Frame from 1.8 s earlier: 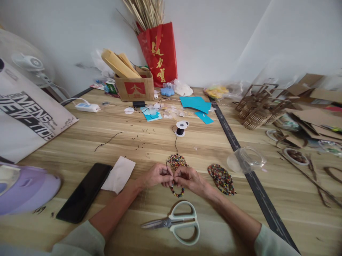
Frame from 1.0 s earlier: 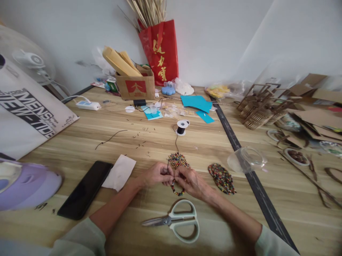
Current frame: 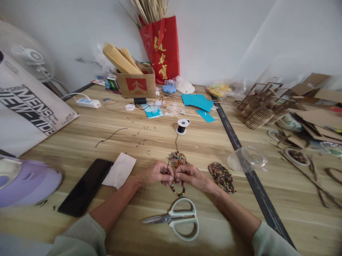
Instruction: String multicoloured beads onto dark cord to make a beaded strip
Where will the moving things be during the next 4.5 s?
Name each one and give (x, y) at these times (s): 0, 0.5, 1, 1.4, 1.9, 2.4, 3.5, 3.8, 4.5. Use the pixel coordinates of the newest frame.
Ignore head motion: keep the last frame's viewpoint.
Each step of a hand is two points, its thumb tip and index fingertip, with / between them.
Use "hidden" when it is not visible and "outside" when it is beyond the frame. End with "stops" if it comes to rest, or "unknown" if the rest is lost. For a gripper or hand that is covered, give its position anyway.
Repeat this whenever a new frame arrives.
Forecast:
right hand: (175, 176)/(177, 180) (174, 179)/(177, 182) (174, 181)/(177, 183) (175, 179)/(178, 182) (175, 182)/(178, 184) (173, 182)/(177, 183) (175, 181)/(178, 182) (175, 180)/(177, 180) (178, 175)/(177, 177)

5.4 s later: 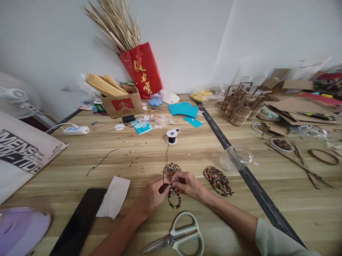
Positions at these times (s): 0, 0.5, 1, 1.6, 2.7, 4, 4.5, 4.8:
multicoloured beaded loop on dark cord: (174, 198) (173, 198) (173, 198) (171, 198) (167, 196) stops
left hand: (170, 185)/(171, 189) (169, 185)/(170, 188) (169, 185)/(170, 187) (170, 185)/(169, 187) (171, 184)/(170, 184) (169, 183)/(168, 185) (167, 175)/(165, 183) (164, 173)/(165, 185)

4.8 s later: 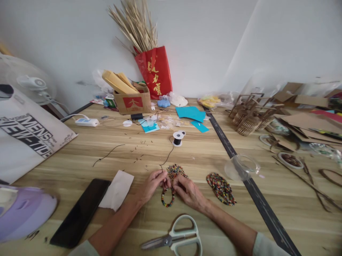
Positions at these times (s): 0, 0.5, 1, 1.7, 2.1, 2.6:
left hand: (169, 172)/(168, 185) (170, 172)/(166, 184) (171, 173)/(167, 183) (172, 176)/(169, 185) (173, 175)/(169, 186) (178, 180)/(174, 187)
right hand: (173, 186)/(175, 191) (172, 192)/(173, 197) (172, 193)/(173, 194) (175, 190)/(174, 195) (174, 194)/(174, 200) (173, 189)/(178, 193)

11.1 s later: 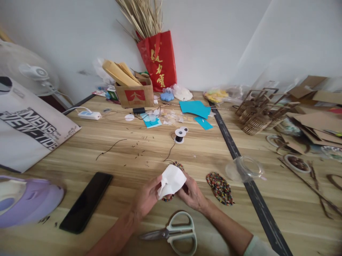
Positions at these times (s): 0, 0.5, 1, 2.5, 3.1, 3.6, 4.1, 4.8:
white paper tissue: (172, 181) (172, 187) (167, 187) (123, 174) (122, 167) (120, 169) stops
left hand: (164, 177)/(169, 182) (172, 191)/(175, 189) (158, 182)/(161, 184) (115, 168)/(117, 166) (115, 173)/(115, 171) (157, 179)/(157, 181) (171, 184)/(172, 186) (173, 182)/(173, 183)
right hand: (176, 186)/(176, 188) (177, 187)/(178, 188) (175, 188)/(177, 190) (178, 181)/(175, 182) (178, 182)/(175, 182) (177, 186)/(170, 182) (176, 185)/(171, 184) (175, 184)/(174, 187)

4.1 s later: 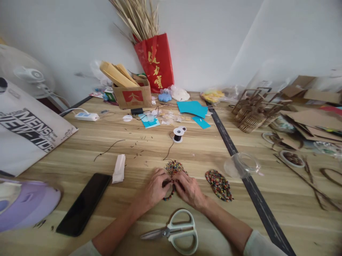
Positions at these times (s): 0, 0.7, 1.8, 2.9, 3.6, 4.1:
multicoloured beaded loop on dark cord: (168, 191) (165, 190) (165, 190) (155, 181) (151, 179) (150, 177)
scissors with pale green handles: (170, 232) (170, 232) (170, 232) (168, 232) (185, 185) (176, 177)
left hand: (171, 182)/(172, 184) (172, 180)/(172, 181) (174, 178)/(172, 183) (165, 174)/(164, 175) (161, 169)/(161, 172) (159, 168)/(160, 169)
right hand: (176, 183)/(171, 182) (174, 182)/(173, 185) (175, 185)/(179, 192) (176, 231)/(164, 220) (180, 207)/(179, 176) (177, 190)/(171, 171)

